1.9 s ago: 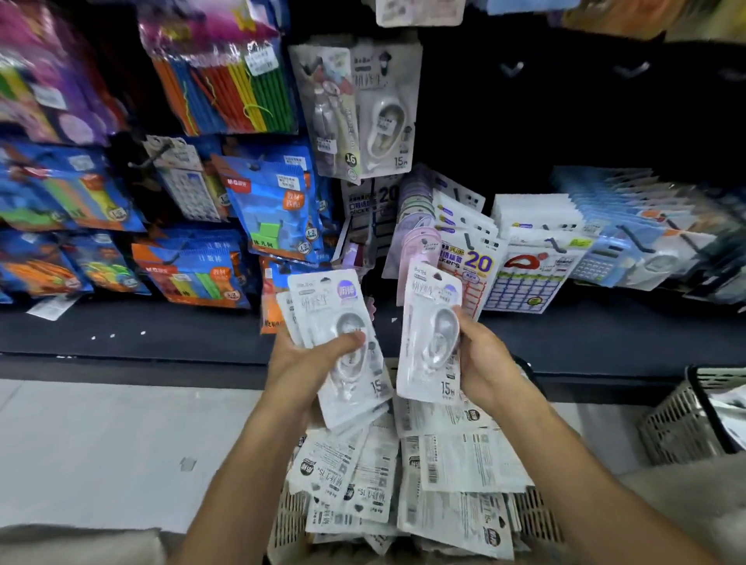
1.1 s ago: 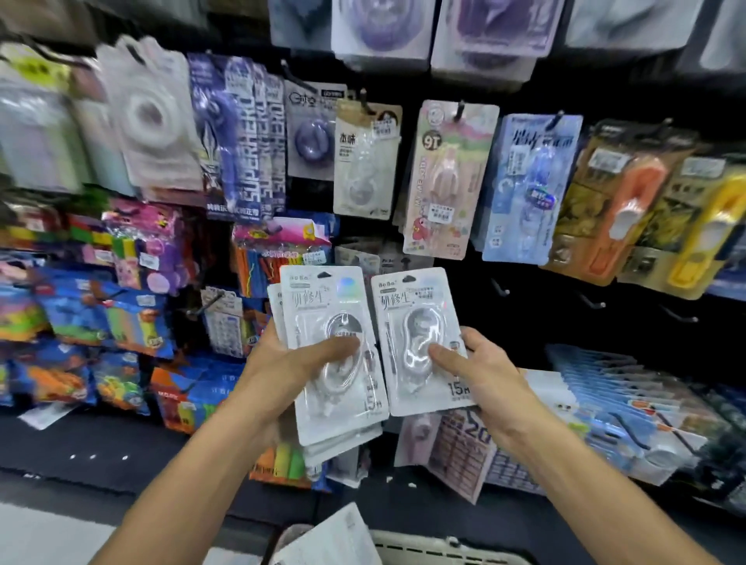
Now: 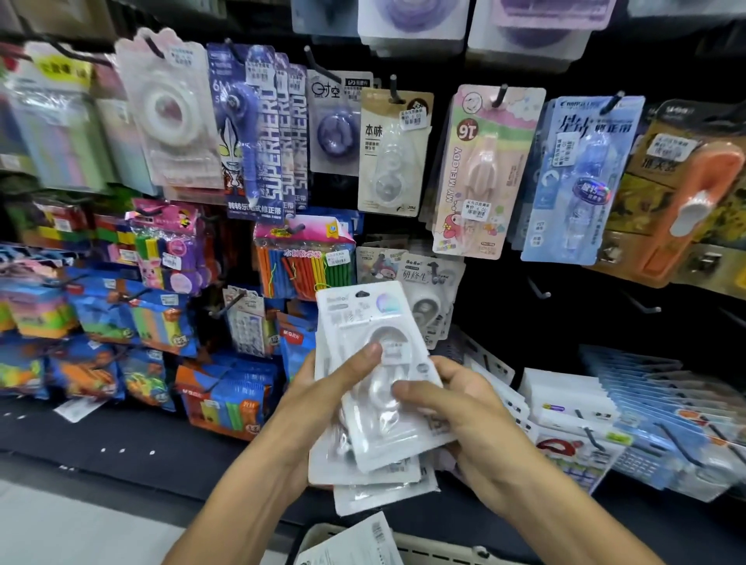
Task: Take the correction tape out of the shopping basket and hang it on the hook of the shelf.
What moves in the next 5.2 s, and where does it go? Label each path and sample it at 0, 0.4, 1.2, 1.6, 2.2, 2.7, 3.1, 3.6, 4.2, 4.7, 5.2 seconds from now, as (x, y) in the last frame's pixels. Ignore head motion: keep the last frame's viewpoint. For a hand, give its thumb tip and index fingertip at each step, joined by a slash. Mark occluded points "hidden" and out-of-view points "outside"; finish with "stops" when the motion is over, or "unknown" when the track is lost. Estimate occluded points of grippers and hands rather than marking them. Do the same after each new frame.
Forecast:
white correction tape pack: (386, 373) (444, 337) (436, 303) (436, 303) hidden hidden hidden hidden hidden hidden hidden
white correction tape pack: hidden (325, 368) (353, 370) (401, 356) (440, 334) (436, 341) (433, 314) hidden hidden hidden hidden
white correction tape pack: hidden hidden hidden (397, 458) (328, 369) (324, 358) (360, 370) (433, 347) (435, 337) (449, 293) hidden
white correction tape pack: hidden hidden hidden hidden hidden hidden hidden (339, 352) (341, 348) (390, 347) (429, 347)
left hand: (389, 364)/(373, 340) (347, 354)/(335, 329) (375, 354)/(356, 328) (390, 369)/(378, 337) (331, 335)/(321, 317) (323, 324)/(314, 311) (358, 336)/(347, 319) (332, 329)/(335, 314) (334, 326)/(335, 307) (382, 323)/(387, 304) (359, 341)/(349, 302)
right hand: (389, 392)/(391, 363) (438, 352)/(442, 347) (402, 369)/(409, 341) (433, 353)/(439, 344) (453, 358)/(455, 365) (448, 360)/(452, 364) (395, 390)/(400, 370) (464, 358)/(466, 367) (458, 368)/(452, 329) (384, 363)/(404, 312) (425, 352)/(447, 294)

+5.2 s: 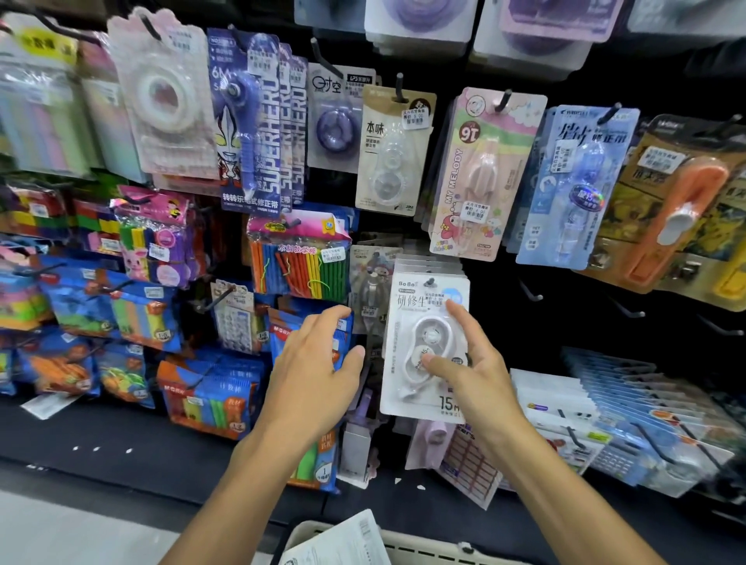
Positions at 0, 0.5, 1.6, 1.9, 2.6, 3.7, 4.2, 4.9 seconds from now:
white correction tape pack: (425, 346) (421, 316) (424, 341) stops
stack of white correction tape packs: hidden (344, 544) outside outside outside outside outside outside
left hand: (355, 339)/(346, 299) (356, 352)/(346, 310) outside/(322, 542) outside/(327, 558) outside outside outside outside
right hand: (420, 352)/(444, 294) (415, 328)/(438, 268) outside outside outside outside outside outside

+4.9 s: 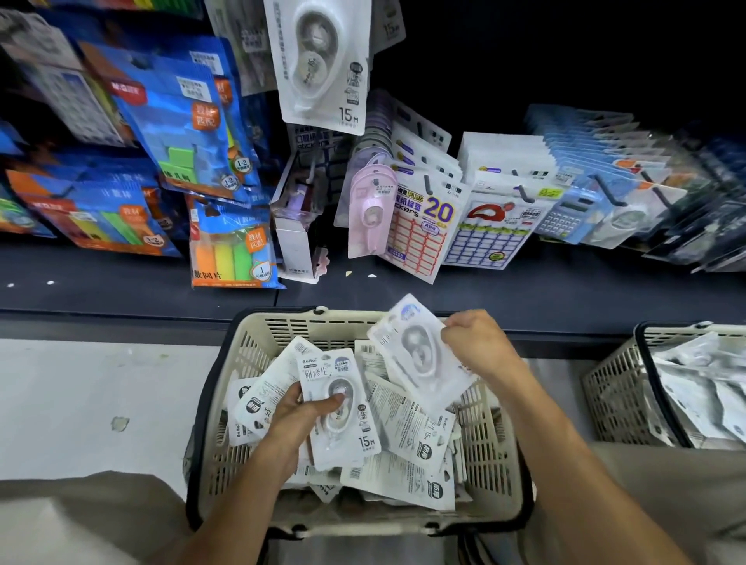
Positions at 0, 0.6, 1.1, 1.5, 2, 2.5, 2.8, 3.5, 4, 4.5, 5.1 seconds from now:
stack of white correction tape packs: (338, 408) (324, 413) (315, 410) (328, 427) (330, 421) (333, 425) (330, 415) (324, 376) (306, 353) (334, 111) (337, 26)
white correction tape pack: (422, 353) (324, 406) (316, 406) hidden hidden hidden hidden hidden hidden hidden hidden
white correction tape pack: (408, 425) (408, 425) (398, 384) (346, 421) (345, 413) (347, 420) hidden hidden hidden hidden hidden
white correction tape pack: hidden (416, 367) (416, 367) (416, 367) (420, 389) (415, 408) (370, 395) (328, 372) (305, 351) (346, 100) (344, 5)
white correction tape pack: (402, 480) (402, 480) (402, 480) (402, 480) (402, 480) (402, 480) (402, 480) (396, 478) (419, 468) (591, 44) (510, 4)
left hand: (344, 401)/(329, 381) (340, 395)/(322, 391) (338, 395)/(322, 391) (344, 402)/(343, 396) (344, 409)/(339, 398) (355, 411)/(343, 395) (346, 395)/(343, 384) (325, 371)/(326, 359) (306, 345)/(312, 334) (344, 91)/(339, 82) outside
right hand: (451, 342)/(449, 346) (401, 406)/(407, 382) (396, 375)/(410, 377) (357, 402)/(364, 389) (427, 404)/(434, 399) (415, 380)/(424, 388) (368, 385)/(385, 378) (375, 444)/(392, 440) (409, 431)/(427, 432) (586, 78)/(626, 53) (528, 13)/outside

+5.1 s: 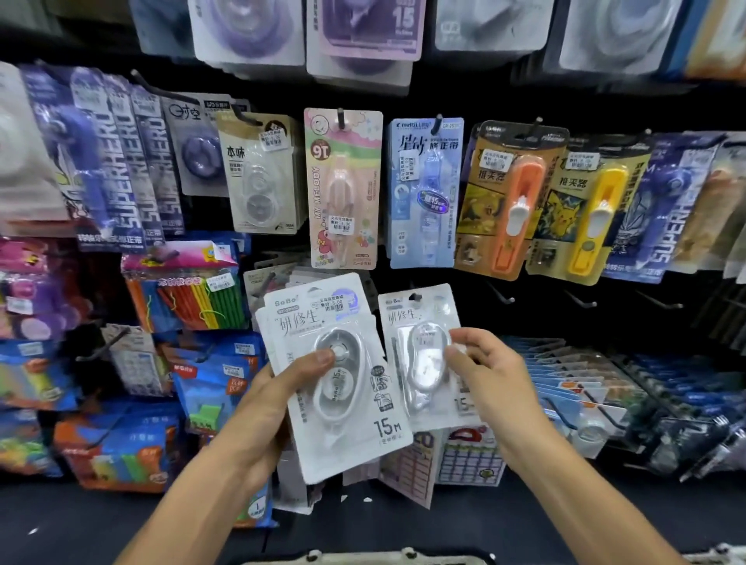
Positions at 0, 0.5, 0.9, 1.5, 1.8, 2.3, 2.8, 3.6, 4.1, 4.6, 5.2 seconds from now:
stack of white correction tape packs: (332, 379) (323, 401) (309, 357) (347, 391) (334, 380) (327, 376) (319, 371) (316, 365) (362, 401) (331, 363) (342, 363)
white correction tape pack: hidden hidden hidden hidden (323, 382) (323, 377) (307, 373) (308, 368) (370, 399) (436, 374) (405, 301)
white correction tape pack: hidden hidden (300, 355) (349, 390) (412, 357) (411, 359) (432, 346) (439, 356) (407, 296) hidden hidden
white correction tape pack: (336, 376) (370, 362) (441, 363) (400, 300) hidden hidden hidden hidden hidden hidden hidden
white correction tape pack: (429, 356) (398, 289) (398, 289) hidden hidden hidden hidden hidden hidden hidden hidden
left hand: (334, 370)/(339, 347) (348, 384)/(348, 347) (316, 360)/(308, 328) (373, 391)/(355, 361) (355, 381)/(339, 346) (355, 379)/(331, 342) (334, 366)/(318, 333) (341, 362)/(319, 332) (395, 395)/(369, 355) (332, 353)/(320, 329) (363, 365)/(332, 331)
right hand: (445, 345)/(446, 331) (398, 371)/(398, 358) (454, 360)/(463, 370) (360, 423)/(374, 380) (418, 381)/(422, 378) (451, 393)/(442, 381) (466, 383)/(462, 386) (480, 383)/(480, 367) (366, 419)/(392, 387) (434, 372)/(436, 349) (400, 392)/(407, 366)

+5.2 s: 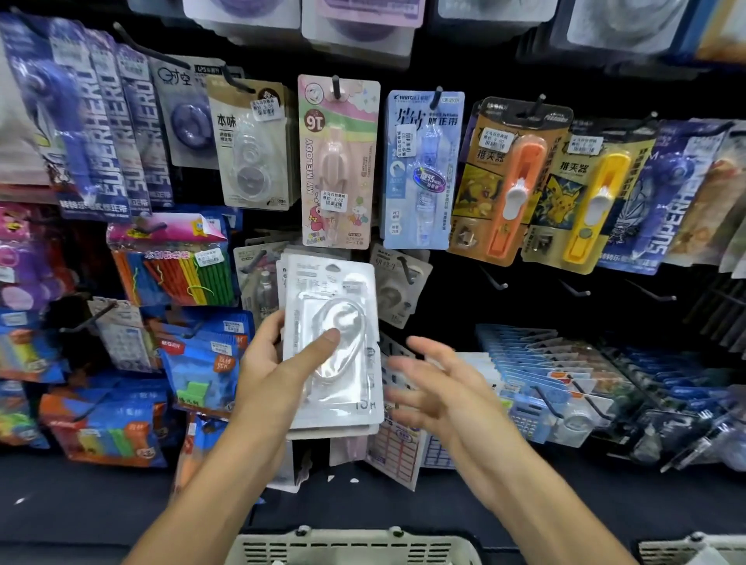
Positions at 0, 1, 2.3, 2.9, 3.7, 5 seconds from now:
stack of white correction tape packs: (332, 344) (312, 347) (376, 345) (393, 310) stops
white correction tape pack: (333, 340) (416, 362) (401, 261) hidden hidden hidden
left hand: (350, 344)/(321, 310) (293, 317)/(293, 301) (343, 344)/(342, 322) (310, 325)/(301, 296) outside outside
right hand: (388, 372)/(396, 348) (452, 367)/(454, 372) (399, 375)/(393, 366) (428, 371)/(460, 330) outside outside

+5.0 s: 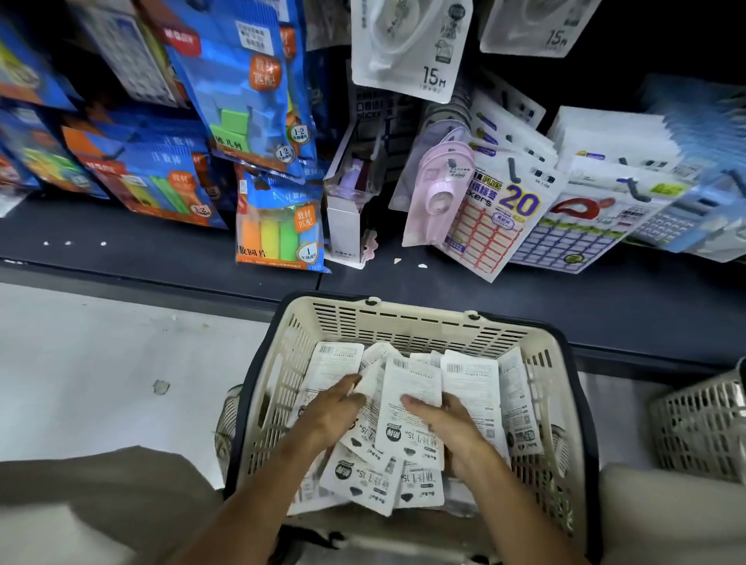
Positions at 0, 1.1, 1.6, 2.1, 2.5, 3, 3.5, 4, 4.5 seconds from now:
bunch of white correction tape packs: (390, 419) (501, 339) (421, 372) (455, 254) (613, 351) (707, 108) outside outside outside
white correction tape pack: hidden hidden hidden hidden hidden (737, 154) outside outside outside
left hand: (369, 397)/(363, 380) (496, 398)/(500, 279) (407, 274)/(414, 267) (481, 301)/(478, 230) (498, 281)/(688, 182) (506, 39)/(483, 24) unknown
right hand: (395, 405)/(408, 394) (484, 405)/(494, 277) (462, 447)/(460, 378) (461, 393)/(448, 370) outside/(537, 237) outside/(589, 150) outside outside outside

